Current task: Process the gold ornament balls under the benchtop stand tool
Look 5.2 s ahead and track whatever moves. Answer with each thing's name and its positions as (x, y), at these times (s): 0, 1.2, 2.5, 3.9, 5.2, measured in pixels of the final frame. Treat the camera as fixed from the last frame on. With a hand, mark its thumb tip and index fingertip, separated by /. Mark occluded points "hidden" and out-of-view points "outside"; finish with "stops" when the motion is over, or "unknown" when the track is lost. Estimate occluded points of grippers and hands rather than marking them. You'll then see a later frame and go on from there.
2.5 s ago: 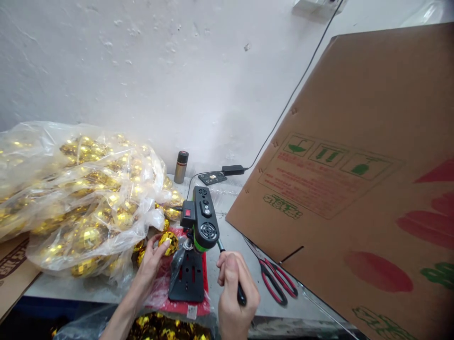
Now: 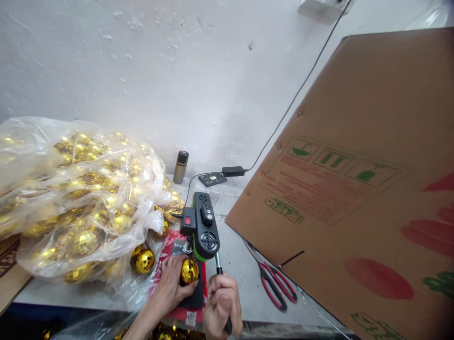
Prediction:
drill press lever handle: (223, 291) (231, 293) (232, 292) (223, 290) (232, 295)
gold faceted ornament ball: (162, 227) hidden (189, 270) (190, 271) hidden
gold faceted ornament ball: (144, 261) (144, 261) (144, 261) (144, 261) (160, 246)
right hand: (223, 296)/(208, 306) (228, 280)/(217, 303) (229, 280)/(217, 300) (224, 294)/(209, 303) (229, 279)/(217, 303)

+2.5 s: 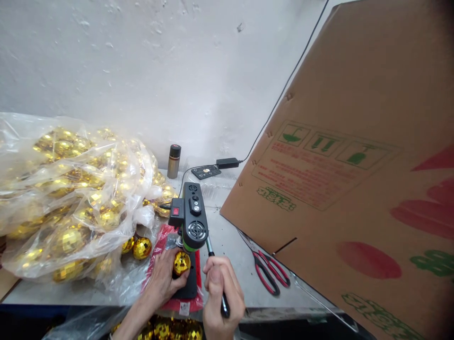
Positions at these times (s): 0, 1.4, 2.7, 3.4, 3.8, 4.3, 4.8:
gold faceted ornament ball: (142, 247) (142, 247) (151, 240) (176, 265) (175, 261) (173, 257) (181, 263)
left hand: (184, 268)/(183, 254) (183, 272)/(184, 253) (152, 247)/(153, 230) (184, 268)/(179, 252) (179, 267)/(176, 249) (175, 259)/(175, 246) (183, 272)/(182, 254)
right hand: (216, 270)/(203, 290) (213, 283)/(199, 293) (215, 269)/(204, 293) (219, 260)/(208, 287) (218, 263)/(207, 286) stops

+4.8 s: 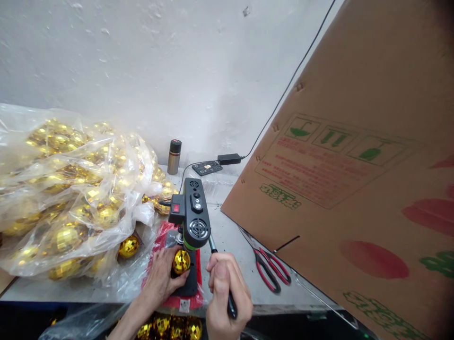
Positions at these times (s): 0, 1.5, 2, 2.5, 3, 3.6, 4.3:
drill press lever handle: (224, 282) (214, 278) (214, 278) (219, 282) (217, 283) (224, 276) (223, 282)
gold faceted ornament ball: (128, 246) (128, 246) (128, 246) (128, 246) (125, 247) (159, 262) (176, 261)
left hand: (183, 269)/(182, 250) (182, 270)/(184, 251) (184, 270)/(186, 250) (185, 269)/(186, 249) (129, 254)/(142, 235) (165, 253)/(167, 246) (179, 266)/(179, 245)
right hand: (221, 265)/(208, 288) (216, 284)/(201, 295) (215, 282)/(200, 290) (217, 272)/(204, 287) (216, 269)/(202, 281) (221, 256)/(210, 285) (220, 262)/(205, 279)

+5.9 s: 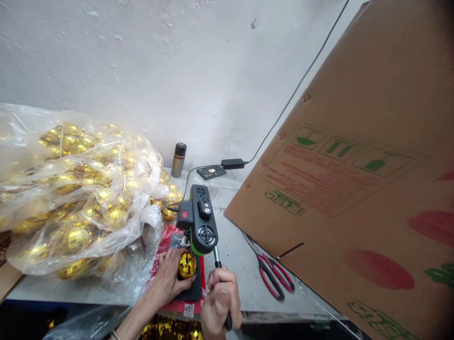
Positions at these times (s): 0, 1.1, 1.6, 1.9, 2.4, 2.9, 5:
drill press lever handle: (222, 287) (210, 288) (229, 290) (227, 290) (226, 290) (228, 291) (234, 278)
gold faceted ornament ball: (187, 265) (181, 272) (168, 285) (168, 285) (168, 285) hidden hidden
gold faceted ornament ball: hidden (169, 212) (169, 212) (169, 225) (169, 249) (169, 254) (194, 227)
left hand: (188, 275)/(189, 255) (189, 273)/(190, 252) (172, 252)/(174, 235) unknown
right hand: (223, 288)/(208, 299) (215, 292)/(201, 300) (227, 271)/(214, 287) (224, 276)/(210, 295) (225, 277)/(213, 300) (226, 275)/(213, 296) outside

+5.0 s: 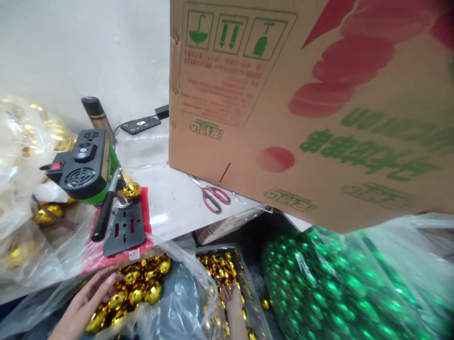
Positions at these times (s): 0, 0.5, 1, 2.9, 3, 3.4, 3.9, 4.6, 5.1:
drill press lever handle: (106, 208) (106, 208) (106, 208) (106, 208) (106, 208) (106, 215) (128, 223) (132, 219) (131, 224)
gold faceted ornament ball: hidden hidden hidden (119, 222) (125, 222) (131, 223) (135, 225) stops
left hand: (111, 274)/(117, 270) (77, 232)/(76, 225) (27, 217)/(29, 210) (119, 220)/(113, 215) (127, 225)/(118, 213) (136, 227)/(130, 212) (137, 230)/(135, 215) stops

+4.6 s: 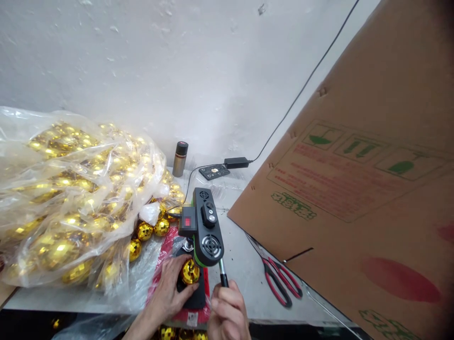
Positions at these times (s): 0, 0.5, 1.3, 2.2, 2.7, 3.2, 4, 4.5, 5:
drill press lever handle: (226, 293) (218, 293) (238, 307) (245, 305) (244, 307) (245, 308) (245, 307) (230, 307) hidden
gold faceted ornament ball: hidden hidden hidden (176, 259) (182, 266) (184, 272) (188, 270) stops
left hand: (194, 282)/(191, 259) (194, 281)/(190, 258) (162, 220)/(162, 220) (181, 257)/(176, 245) (186, 274)/(183, 253) (186, 283)/(186, 258) (194, 281)/(191, 260) stops
right hand: (230, 330)/(206, 305) (211, 317)/(197, 300) (234, 291)/(216, 297) (236, 283)/(218, 291) (235, 287)/(217, 295) (236, 288)/(217, 294) (235, 287)/(218, 293) (230, 309)/(208, 302) unknown

